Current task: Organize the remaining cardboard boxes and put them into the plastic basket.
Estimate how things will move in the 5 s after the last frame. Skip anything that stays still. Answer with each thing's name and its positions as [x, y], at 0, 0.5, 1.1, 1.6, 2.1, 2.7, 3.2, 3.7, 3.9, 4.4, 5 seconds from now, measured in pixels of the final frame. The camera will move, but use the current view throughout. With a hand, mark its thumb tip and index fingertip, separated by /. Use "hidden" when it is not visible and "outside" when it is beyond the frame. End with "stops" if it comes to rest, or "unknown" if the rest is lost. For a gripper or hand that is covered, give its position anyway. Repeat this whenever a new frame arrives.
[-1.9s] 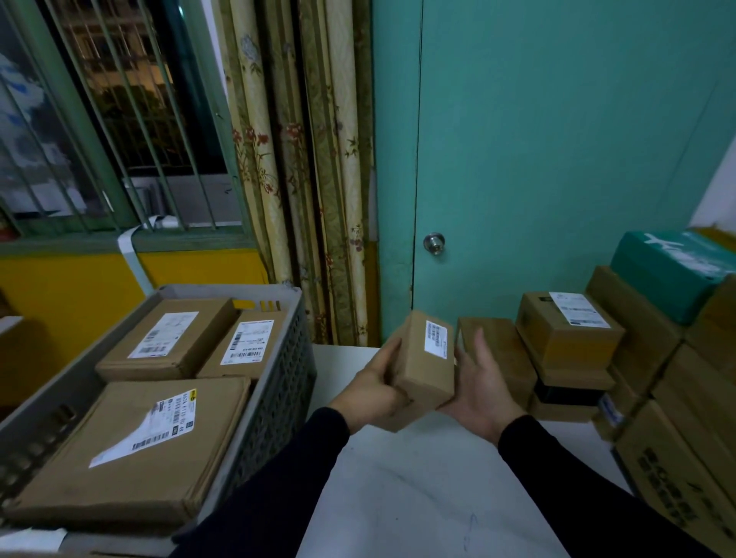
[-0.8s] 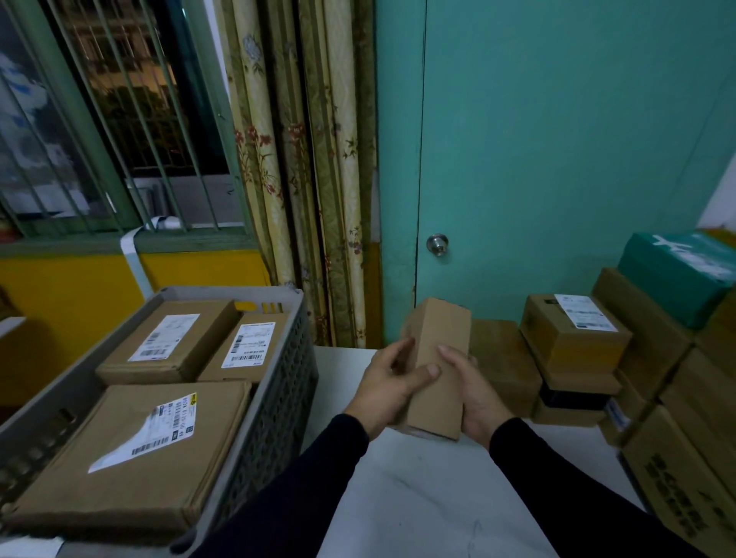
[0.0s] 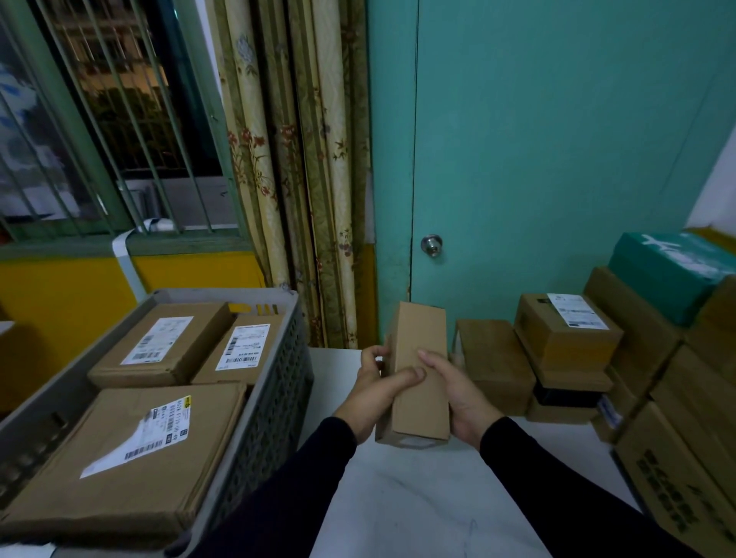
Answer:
small narrow cardboard box with white labels: [416, 374] [409, 372] [387, 390] [364, 399] [344, 384] stops
taped brown cardboard box with 0975 sticker: [495, 362] [495, 362] [495, 362] [495, 362] [495, 362] [495, 362] [492, 362] [461, 381] [447, 389] [424, 424] [412, 461]
left hand: [424, 369]/[395, 352] [374, 349]/[392, 357] [366, 383]/[367, 383] [341, 401]/[347, 396] [334, 389]/[329, 380] [401, 355]/[388, 353] [477, 366]/[472, 371] [449, 370]/[434, 381] [431, 351]/[425, 367] [430, 409]/[406, 391] [412, 450]/[389, 422]
right hand: [414, 347]/[416, 354] [427, 357]/[409, 365] [406, 385]/[405, 379] [377, 417]/[373, 398] [358, 402]/[353, 381] [440, 367]/[437, 372] [514, 372]/[533, 379] [487, 376]/[486, 380] [474, 362]/[475, 370] [427, 402]/[441, 387] [413, 444]/[431, 417]

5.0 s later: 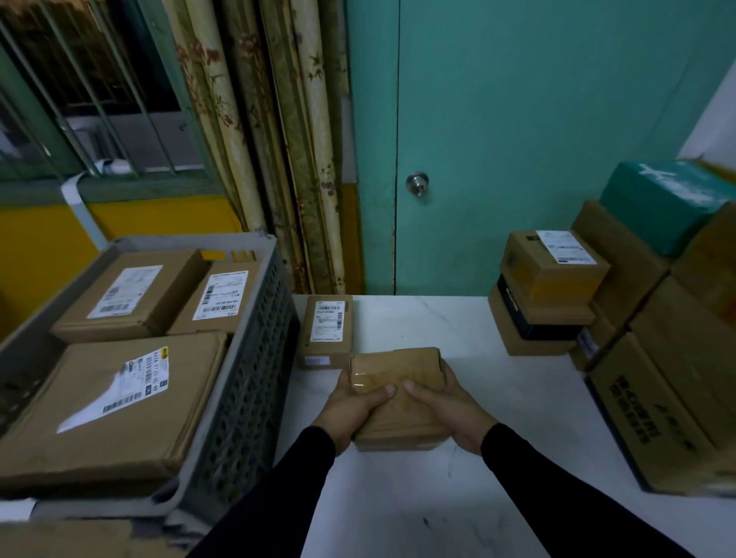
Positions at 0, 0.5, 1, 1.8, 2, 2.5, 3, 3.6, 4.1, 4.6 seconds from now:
taped brown cardboard box with 0975 sticker: [399, 398] [400, 400] [411, 370] [406, 366] [409, 363] [404, 380] [400, 379] [403, 357] [399, 351] [402, 350]
left hand: [399, 388]/[376, 363] [388, 365]/[375, 365] [386, 357]/[387, 351] [398, 368]/[373, 341] [402, 357]/[369, 334] [398, 334]/[377, 320] [392, 337]/[378, 317] [395, 318]/[375, 319] [392, 331]/[369, 311] [362, 301]/[372, 311]
right hand: [400, 383]/[418, 357] [405, 387]/[422, 361] [442, 341]/[427, 352] [412, 377]/[421, 353] [421, 358]/[433, 341] [411, 337]/[421, 326] [408, 340]/[418, 329] [424, 316]/[423, 322] [404, 338]/[416, 321] [438, 307]/[422, 308]

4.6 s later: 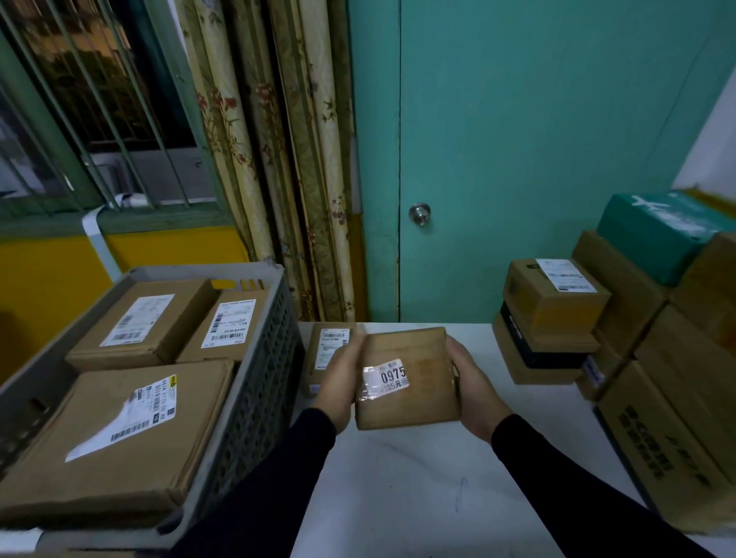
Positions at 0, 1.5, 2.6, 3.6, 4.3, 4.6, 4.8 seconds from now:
taped brown cardboard box with 0975 sticker: [406, 379] [402, 358] [395, 385] [409, 374] [408, 378] [410, 380] [405, 374]
left hand: [367, 329]/[376, 339] [396, 362]/[367, 336] [380, 335]/[371, 332] [382, 329]/[385, 341] [388, 342]/[378, 339] [372, 331]/[378, 341] [359, 333]/[370, 347]
right hand: [440, 335]/[426, 336] [413, 364]/[432, 342] [428, 324]/[407, 329] [431, 330]/[422, 342] [417, 332]/[415, 331] [424, 334]/[419, 336] [441, 324]/[444, 322]

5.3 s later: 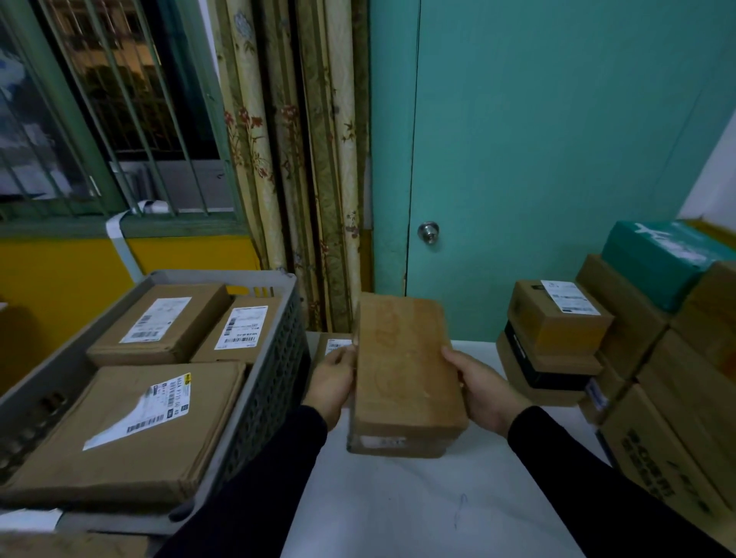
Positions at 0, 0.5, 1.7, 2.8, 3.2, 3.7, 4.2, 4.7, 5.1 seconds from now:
small narrow cardboard box with white labels: [331, 349] [331, 349] [331, 349] [331, 349] [331, 349] [331, 349] [340, 358] [361, 312] [392, 334]
taped brown cardboard box with 0975 sticker: [405, 375] [402, 375] [411, 378] [399, 395] [404, 387] [400, 384] [401, 386] [404, 390] [408, 419]
left hand: [350, 339]/[366, 351] [377, 350]/[368, 349] [398, 358]/[382, 333] [398, 365]/[373, 364] [398, 374]/[374, 349] [378, 355]/[370, 350] [365, 378]/[327, 352] [383, 333]/[348, 308] [407, 337]/[377, 323]
right hand: [438, 343]/[424, 352] [423, 329]/[412, 348] [416, 358]/[414, 351] [440, 364]/[434, 368] [424, 365]/[422, 360] [421, 363]/[422, 356] [422, 362]/[423, 355] [418, 363]/[425, 357] [412, 356]/[415, 354]

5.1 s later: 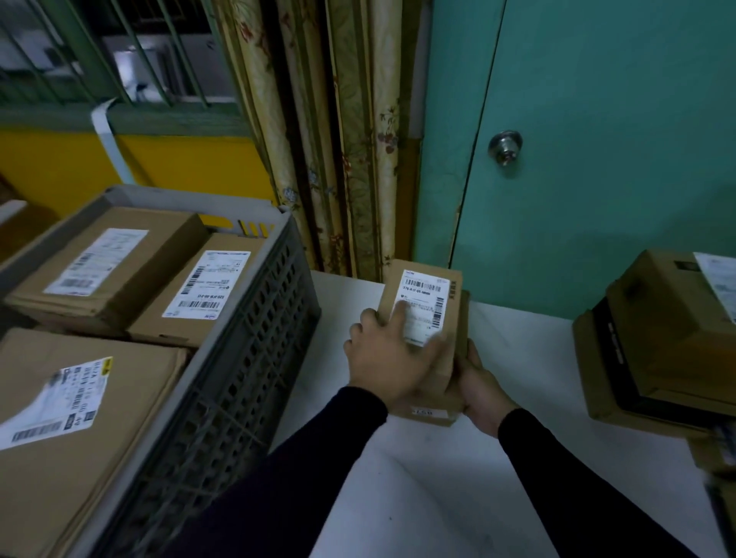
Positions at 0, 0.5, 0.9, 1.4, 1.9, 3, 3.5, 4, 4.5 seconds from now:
small narrow cardboard box with white labels: [420, 320] [390, 316] [349, 303] [342, 303] stops
taped brown cardboard box with 0975 sticker: [432, 397] [395, 392] [360, 379] [353, 378] [330, 355] stops
USB fan cardboard box with yellow tape: [679, 322] [679, 322] [679, 322] [679, 322] [679, 322] [677, 312] [635, 306] [484, 357] [468, 381]
left hand: [441, 330]/[400, 295] [370, 317]/[372, 322] [327, 305]/[328, 307] [315, 293]/[314, 306] [416, 325]/[390, 326] [701, 301]/[673, 303] [665, 250]/[605, 253] [493, 373]/[446, 316] [470, 412]/[424, 342]
right hand: [447, 342]/[453, 334] [423, 325]/[416, 329] [379, 311]/[374, 317] [415, 325]/[422, 333] [537, 323]/[525, 329] outside outside [508, 375]/[544, 334] [486, 410]/[523, 363]

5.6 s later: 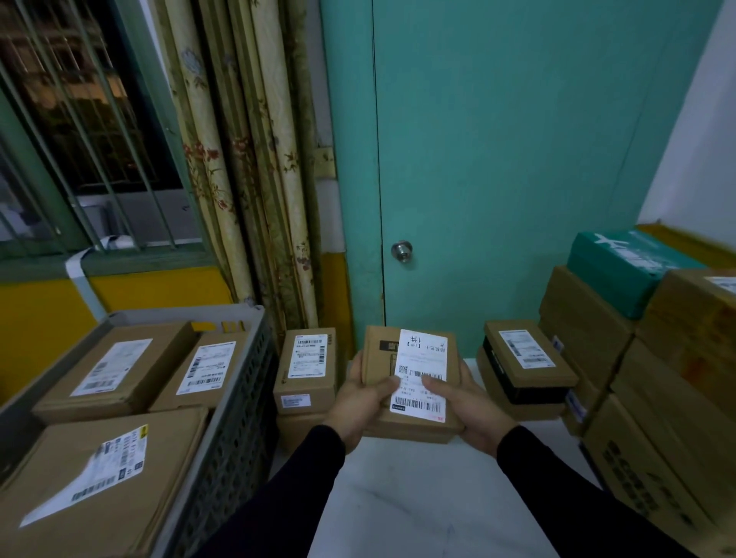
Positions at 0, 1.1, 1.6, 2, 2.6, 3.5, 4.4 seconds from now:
left hand: [401, 380]/[379, 347] [395, 365]/[372, 351] [391, 365]/[366, 342] [381, 359]/[363, 349] [390, 373]/[377, 356] [391, 379]/[364, 348] [409, 358]/[397, 351]
right hand: [416, 382]/[430, 352] [427, 363]/[428, 360] [412, 368]/[425, 352] [415, 360]/[424, 349] [428, 351]/[439, 346] [414, 374]/[418, 356] [412, 354]/[412, 339]

